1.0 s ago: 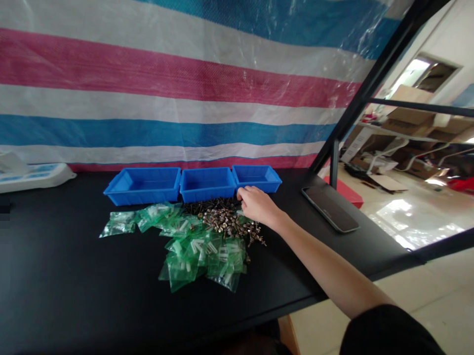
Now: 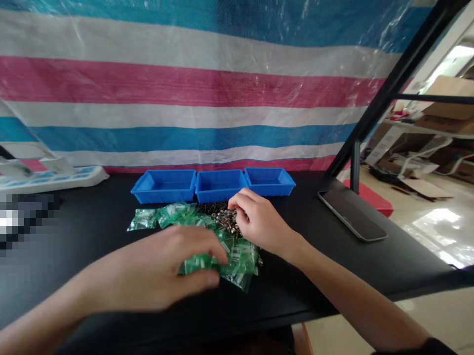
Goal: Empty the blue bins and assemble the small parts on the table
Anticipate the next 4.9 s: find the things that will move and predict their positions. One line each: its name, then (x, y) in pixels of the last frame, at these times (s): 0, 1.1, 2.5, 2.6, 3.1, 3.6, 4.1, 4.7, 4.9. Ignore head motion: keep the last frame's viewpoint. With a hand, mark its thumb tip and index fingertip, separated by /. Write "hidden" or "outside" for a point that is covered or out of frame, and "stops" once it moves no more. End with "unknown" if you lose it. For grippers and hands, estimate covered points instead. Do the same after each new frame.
right hand: (242, 211)/(229, 211) (227, 216)/(220, 216) (225, 219)/(226, 225) (225, 218)/(226, 226) (225, 222)/(223, 221) (224, 219)/(225, 224) (224, 223)/(224, 221) (227, 221)/(225, 221) (227, 219)/(225, 220)

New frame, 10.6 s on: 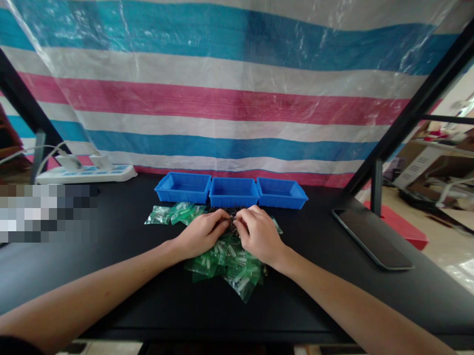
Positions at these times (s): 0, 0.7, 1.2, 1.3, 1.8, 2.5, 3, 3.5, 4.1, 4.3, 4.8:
small metal connector: (232, 219) (232, 222) (239, 217) (246, 209) (261, 197) (262, 198) (262, 199) (261, 198) (260, 198) (261, 198) (262, 213)
right hand: (237, 221)/(236, 224) (237, 225)/(237, 230) (243, 216)/(242, 220) (249, 209)/(249, 212) (264, 196)/(265, 198) (264, 198)/(264, 198) (264, 197)/(264, 197) (264, 198)/(263, 198) (262, 197)/(263, 199) (263, 197)/(263, 199) (268, 214)/(263, 215)

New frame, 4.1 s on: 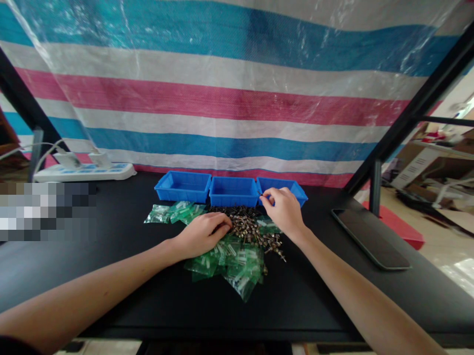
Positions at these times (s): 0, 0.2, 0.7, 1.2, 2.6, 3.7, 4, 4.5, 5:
small metal connector: (261, 197) (261, 197) (262, 213) hidden hidden hidden hidden hidden hidden
left hand: (228, 225)/(233, 229) (228, 225)/(233, 229) (229, 225)/(232, 230) (229, 226)/(232, 229) (228, 228)/(232, 232) (231, 232)/(232, 234) (230, 233)/(229, 240) (233, 234)/(232, 241) (234, 236)/(231, 242)
right hand: (263, 197)/(263, 198) (263, 197)/(263, 198) (268, 213)/(263, 214) (263, 188)/(260, 189) (260, 208)/(259, 209) (235, 228)/(235, 230) (240, 223)/(238, 225) (242, 223)/(242, 227) (243, 225)/(242, 228)

